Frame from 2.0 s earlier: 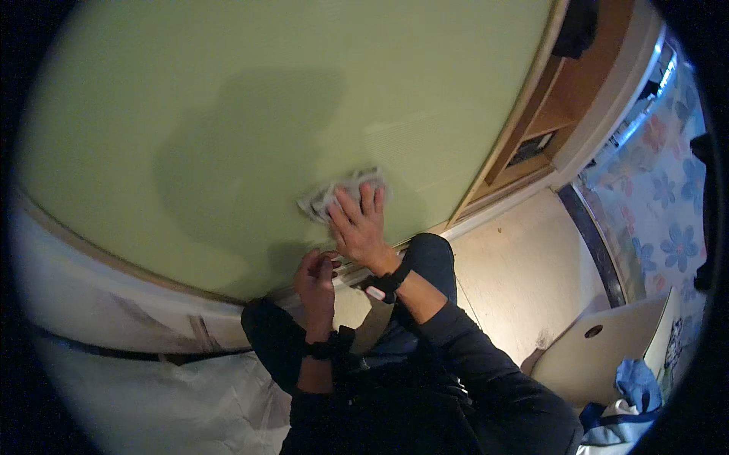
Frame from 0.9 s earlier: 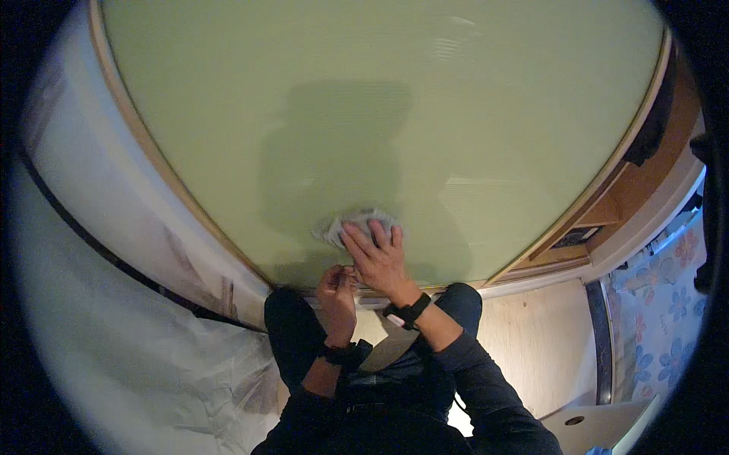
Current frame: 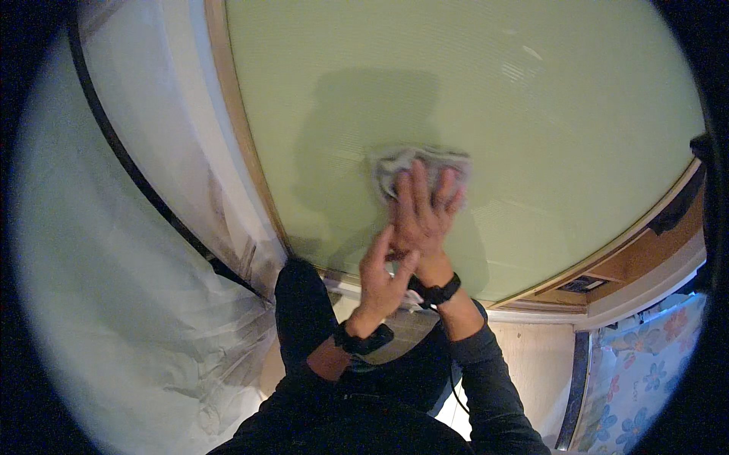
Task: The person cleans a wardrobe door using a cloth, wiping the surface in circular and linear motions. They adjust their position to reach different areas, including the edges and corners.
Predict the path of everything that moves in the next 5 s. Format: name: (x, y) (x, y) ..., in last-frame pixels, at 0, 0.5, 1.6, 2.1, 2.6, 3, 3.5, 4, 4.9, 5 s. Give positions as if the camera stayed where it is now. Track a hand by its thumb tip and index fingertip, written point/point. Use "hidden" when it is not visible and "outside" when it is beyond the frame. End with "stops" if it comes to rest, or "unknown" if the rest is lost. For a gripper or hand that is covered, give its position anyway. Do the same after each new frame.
gray cleaning cloth: (419, 176) (393, 201) (321, 210) (290, 205) (307, 254) (342, 271) (354, 270) (326, 180) (352, 226) (352, 251)
left hand: (411, 251)/(396, 226) (406, 259)/(391, 241) (339, 254)/(340, 245) (273, 261)/(276, 254) (276, 252)/(276, 248) (295, 254)/(298, 257) (307, 250)/(310, 249) (298, 253)/(302, 252) (318, 253)/(320, 253) (309, 252)/(311, 252)
right hand: (395, 202)/(400, 172) (380, 232)/(374, 201) (329, 245)/(311, 220) (295, 231)/(280, 206) (316, 274)/(304, 258) (358, 285)/(340, 273) (363, 286)/(349, 273) (317, 219)/(305, 188) (350, 253)/(337, 229) (356, 269)/(342, 251)

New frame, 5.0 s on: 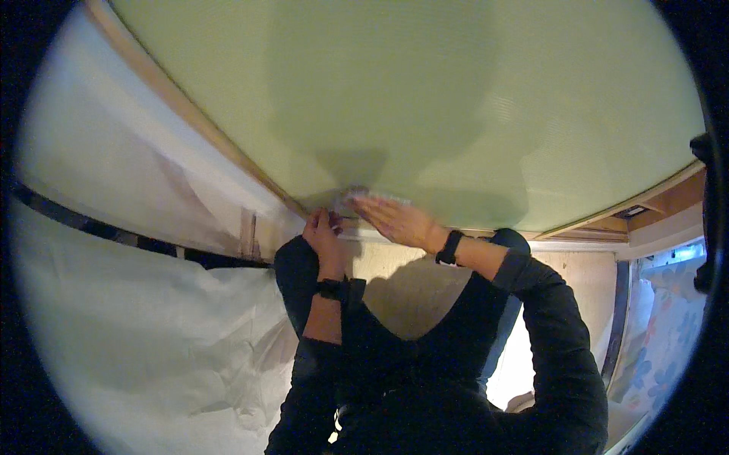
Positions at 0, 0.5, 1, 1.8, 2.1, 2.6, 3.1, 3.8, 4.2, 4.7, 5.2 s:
gray cleaning cloth: (370, 202) (427, 157) (419, 222) (422, 224) (393, 227) (334, 220) (437, 231) (322, 202) (233, 43) (298, 178) (205, 92)
left hand: (323, 210)/(326, 209) (358, 211)/(361, 212) (368, 219)/(370, 221) (366, 213)/(369, 217) (337, 211)/(343, 215) (322, 220)/(332, 222) (337, 210)/(344, 212) (315, 221)/(328, 230) (316, 219)/(334, 225) (292, 234)/(308, 238) (243, 150)/(203, 118)
right hand: (378, 222)/(358, 205) (423, 190)/(403, 167) (431, 234)/(411, 224) (433, 236)/(417, 224) (406, 239)/(388, 228) (343, 236)/(329, 223) (453, 242)/(436, 230) (346, 216)/(322, 206) (248, 83)/(216, 48) (317, 205)/(295, 190) (222, 133)/(189, 102)

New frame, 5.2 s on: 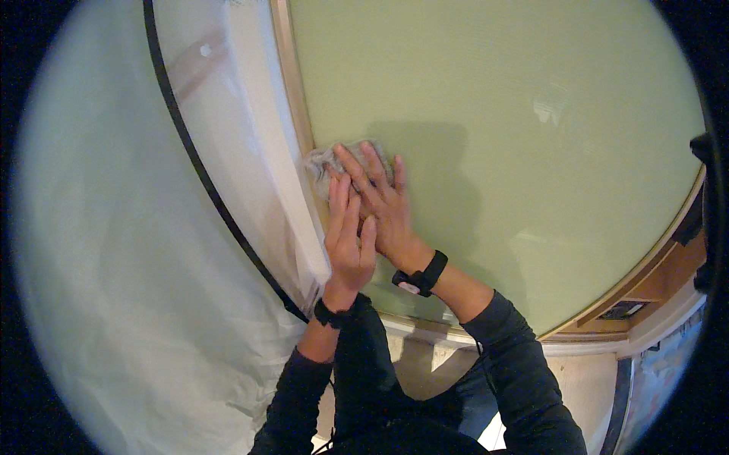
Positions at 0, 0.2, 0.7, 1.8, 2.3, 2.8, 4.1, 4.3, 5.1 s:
gray cleaning cloth: (347, 168) (351, 153) (337, 163) (412, 94) (399, 156) (440, 215) (546, 211) (594, 186) (607, 252)
left hand: (368, 216)/(352, 186) (374, 192)/(358, 156) (362, 202)/(350, 173) (453, 123)/(450, 92) (429, 170)/(426, 150) (456, 233)/(460, 220) (554, 237)/(564, 222) (602, 216)/(611, 203) (597, 274)/(610, 267)
right hand: (348, 199)/(335, 169) (351, 191)/(342, 156) (372, 214)/(368, 175) (399, 225)/(393, 201) (394, 266)/(384, 247) (402, 305)/(396, 291) (491, 307)/(492, 292) (545, 276)/(550, 260) (570, 297)/(573, 287)

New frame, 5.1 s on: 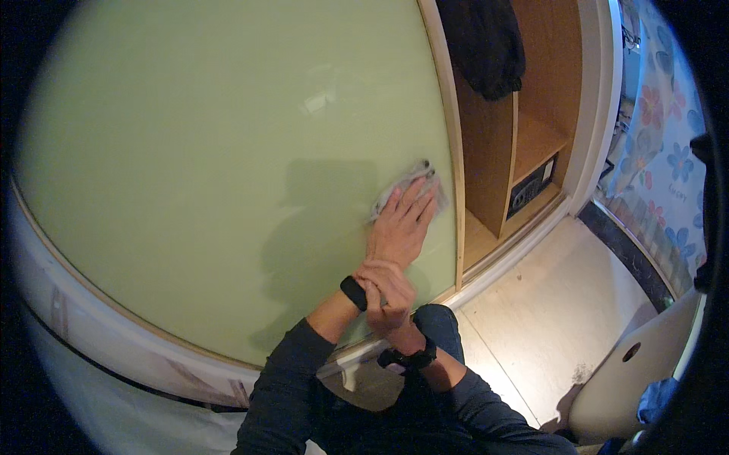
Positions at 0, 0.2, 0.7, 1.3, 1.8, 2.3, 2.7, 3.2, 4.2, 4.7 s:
gray cleaning cloth: (410, 193) (395, 175) (430, 156) (432, 168) (371, 6) (401, 40) (393, 27) (404, 74) (371, 78) (347, 218)
left hand: (417, 221)/(429, 202) (406, 195)/(414, 172) (439, 182)/(441, 157) (436, 198)/(446, 173) (373, 23)/(387, 11) (399, 62)/(418, 39) (407, 38)/(421, 29) (393, 60)/(412, 85) (355, 90)/(368, 102) (338, 236)/(344, 249)
right hand: (368, 283)/(360, 274) (359, 290)/(349, 280) (417, 285)/(412, 279) (403, 297)/(398, 292) (412, 147)/(404, 154) (439, 66)/(425, 81) (430, 93)/(414, 102) (435, 63)/(432, 75) (406, 39)/(397, 72) (344, 178)/(344, 201)

